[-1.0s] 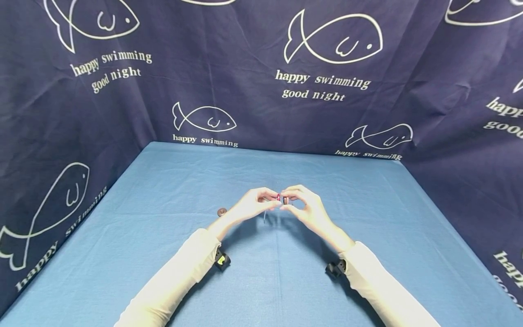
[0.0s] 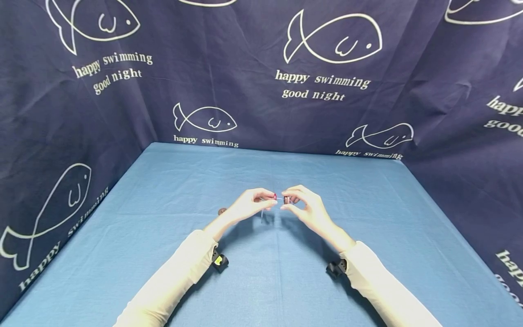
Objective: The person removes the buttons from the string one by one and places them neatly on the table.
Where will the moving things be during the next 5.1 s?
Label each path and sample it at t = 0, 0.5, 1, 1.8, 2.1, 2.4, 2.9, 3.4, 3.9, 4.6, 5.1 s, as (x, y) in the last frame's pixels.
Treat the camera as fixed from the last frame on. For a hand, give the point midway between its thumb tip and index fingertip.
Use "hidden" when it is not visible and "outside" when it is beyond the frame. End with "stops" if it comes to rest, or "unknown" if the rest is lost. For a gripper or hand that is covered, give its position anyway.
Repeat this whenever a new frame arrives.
red button: (275, 196) (273, 196) (273, 196) (270, 195) (268, 195) (266, 195) (263, 194) (262, 194) (260, 194) (257, 194) (255, 195)
left hand: (280, 200) (279, 200) (278, 199) (275, 199) (273, 199) (273, 198) (268, 198) (267, 199) (266, 199) (263, 199) (260, 199)

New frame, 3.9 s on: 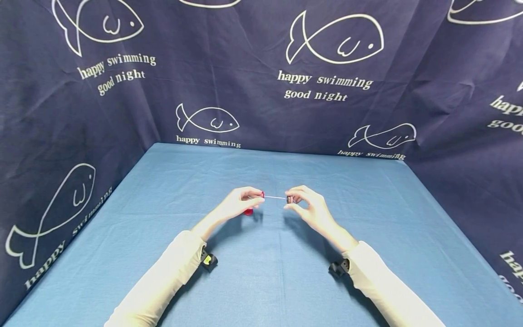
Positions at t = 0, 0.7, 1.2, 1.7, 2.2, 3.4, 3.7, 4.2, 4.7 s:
red button: (262, 194) (259, 194) (257, 195) (254, 194) (251, 194) (248, 192) (245, 192) (239, 192) (231, 192)
left hand: (268, 199) (265, 199) (263, 199) (259, 198) (257, 199) (253, 196) (251, 196) (243, 195) (235, 195)

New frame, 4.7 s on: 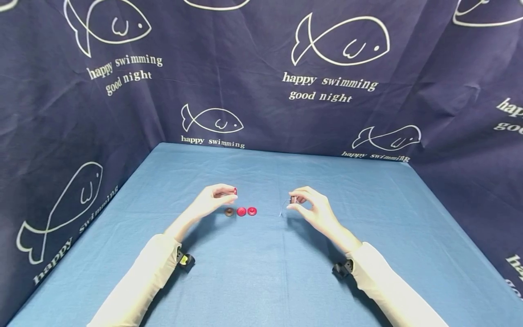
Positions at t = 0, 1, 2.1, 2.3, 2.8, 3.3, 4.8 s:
red button: (235, 192) (220, 192) (218, 202) (218, 206) (217, 209) (217, 210) hidden
left hand: (240, 195) (225, 194) (223, 205) (223, 208) (221, 212) (221, 211) (252, 202)

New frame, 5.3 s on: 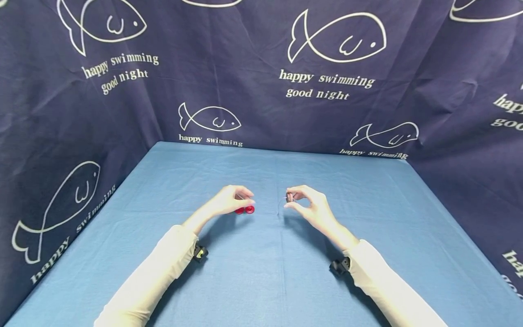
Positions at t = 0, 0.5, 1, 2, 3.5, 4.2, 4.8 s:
left hand: (258, 200) (267, 201) (275, 201) (288, 201) (290, 202) (287, 201) (286, 201)

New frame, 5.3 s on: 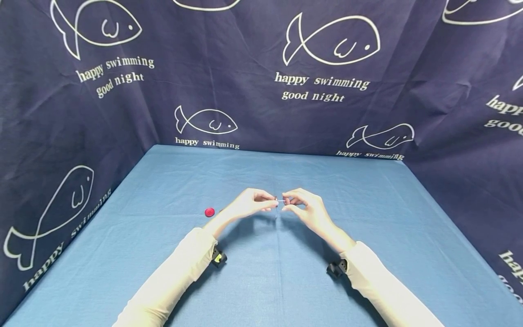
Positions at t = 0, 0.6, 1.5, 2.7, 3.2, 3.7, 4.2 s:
brown button: (276, 202) (273, 201) (268, 201) (264, 201) (264, 201) (262, 200) (259, 200)
left hand: (281, 203) (278, 203) (274, 202) (269, 202) stops

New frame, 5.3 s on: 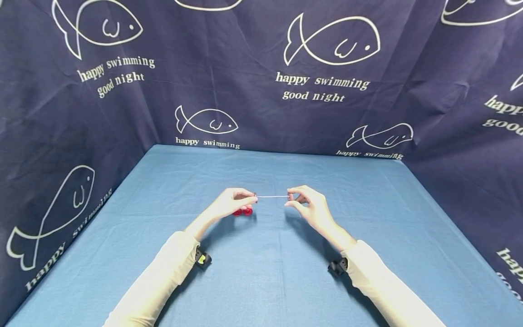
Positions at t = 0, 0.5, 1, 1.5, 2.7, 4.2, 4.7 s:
brown button: (256, 198) (252, 197) (250, 197) (247, 196) (234, 196) (211, 195) (206, 196)
left hand: (261, 200) (257, 199) (255, 198) (252, 197) (238, 198) (215, 197) (210, 198)

